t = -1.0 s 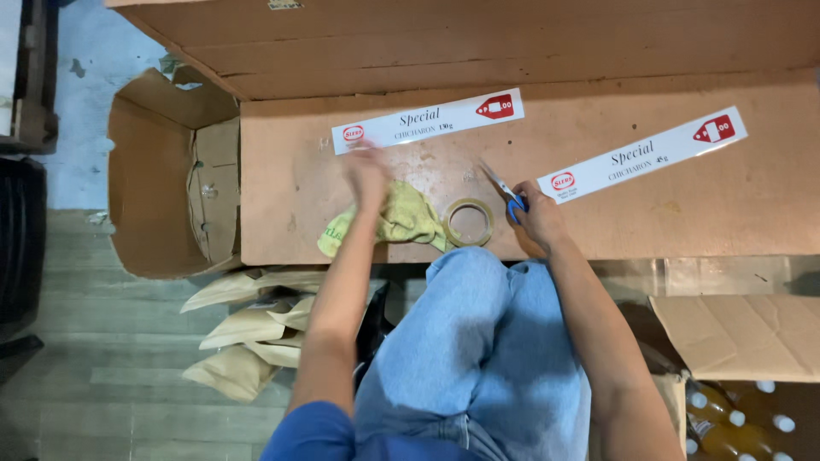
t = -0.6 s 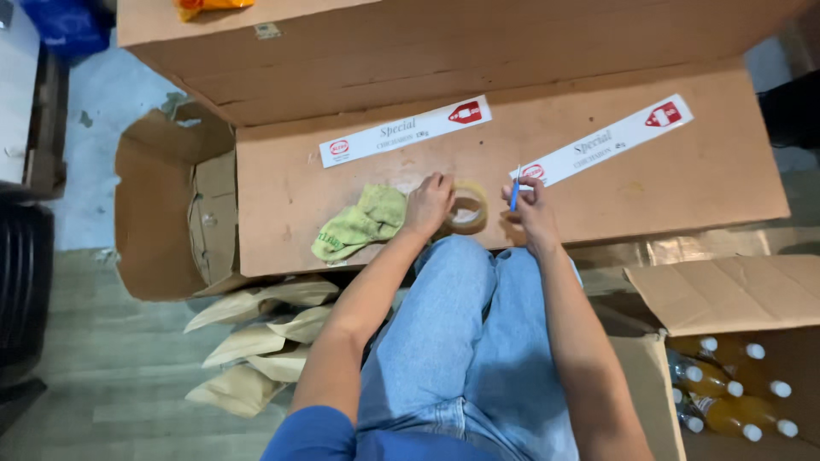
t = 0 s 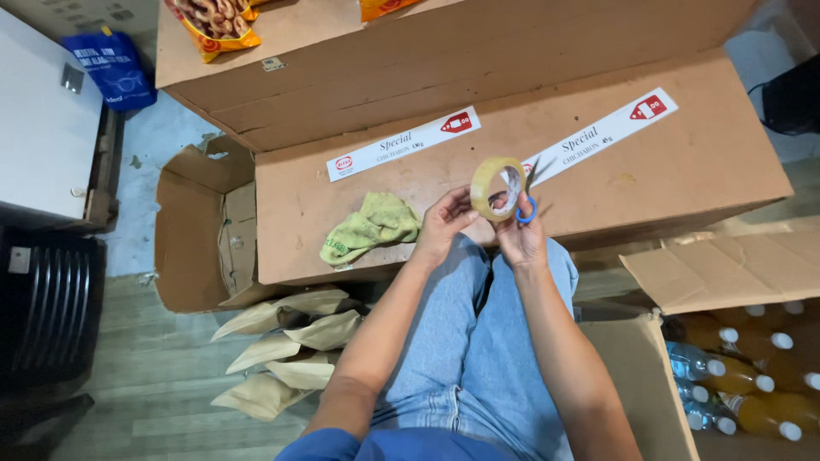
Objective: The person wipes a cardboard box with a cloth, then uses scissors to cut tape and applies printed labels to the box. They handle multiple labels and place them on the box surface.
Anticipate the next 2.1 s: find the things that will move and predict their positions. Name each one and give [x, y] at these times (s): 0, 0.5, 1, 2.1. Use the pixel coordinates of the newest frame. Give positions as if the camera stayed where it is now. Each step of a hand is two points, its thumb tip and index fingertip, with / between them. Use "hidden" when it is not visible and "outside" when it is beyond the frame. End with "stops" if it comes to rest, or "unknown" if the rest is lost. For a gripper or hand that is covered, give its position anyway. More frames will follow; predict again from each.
roll of clear tape: [497, 188] [476, 216] [484, 223] [500, 217]
left hand: [486, 219]/[479, 185] [463, 211]/[474, 207] [484, 224]/[492, 224] [508, 216]/[512, 222]
right hand: [524, 192]/[511, 196] [504, 211]/[511, 183] [492, 205]/[501, 182] [503, 195]/[508, 178]

